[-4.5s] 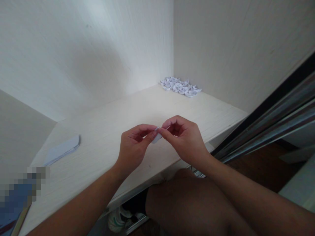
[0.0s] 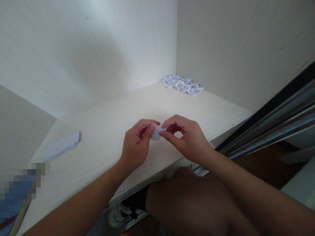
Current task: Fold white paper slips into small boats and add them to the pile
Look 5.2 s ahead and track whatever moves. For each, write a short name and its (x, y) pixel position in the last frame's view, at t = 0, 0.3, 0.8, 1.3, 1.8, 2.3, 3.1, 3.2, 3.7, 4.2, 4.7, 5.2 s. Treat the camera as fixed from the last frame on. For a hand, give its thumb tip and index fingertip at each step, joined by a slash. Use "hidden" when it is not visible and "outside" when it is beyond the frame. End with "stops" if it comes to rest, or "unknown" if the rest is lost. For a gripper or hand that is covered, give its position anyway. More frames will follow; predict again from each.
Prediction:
folded white paper slip: (157, 133) (157, 133) (157, 131) (157, 132) (157, 135) (159, 137) (160, 141) (161, 139) (152, 131) (151, 130) (150, 129) (157, 120)
left hand: (155, 125)/(159, 127) (156, 128)/(161, 130) (155, 127)/(160, 130) (156, 128)/(160, 130) (156, 128)/(159, 133) (157, 130)/(159, 134) (160, 134)/(160, 138) (162, 133)/(161, 136) (164, 133)/(158, 130) (163, 132)/(156, 127) (162, 131)/(153, 121) (159, 126)/(149, 117)
right hand: (159, 132)/(161, 131) (160, 133)/(163, 133) (161, 131)/(163, 132) (162, 131)/(162, 131) (163, 130)/(161, 132) (162, 132)/(161, 137) (162, 135)/(164, 141) (162, 133)/(164, 138) (161, 127)/(161, 133) (159, 125)/(160, 132) (160, 124)/(160, 130) (169, 112)/(169, 118)

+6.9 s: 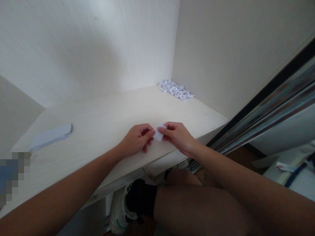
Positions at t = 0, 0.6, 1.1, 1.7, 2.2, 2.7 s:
folded white paper slip: (159, 133) (160, 128) (163, 131) (148, 134) (155, 137) (156, 141)
left hand: (157, 132)/(153, 138) (158, 133)/(160, 124) (159, 133)/(162, 126) (151, 132)/(152, 136) (155, 134)/(154, 130) (154, 136)/(152, 131)
right hand: (156, 128)/(160, 132) (162, 127)/(163, 121) (164, 125)/(165, 127) (152, 139)/(154, 128) (159, 135)/(156, 132) (161, 140)/(160, 141)

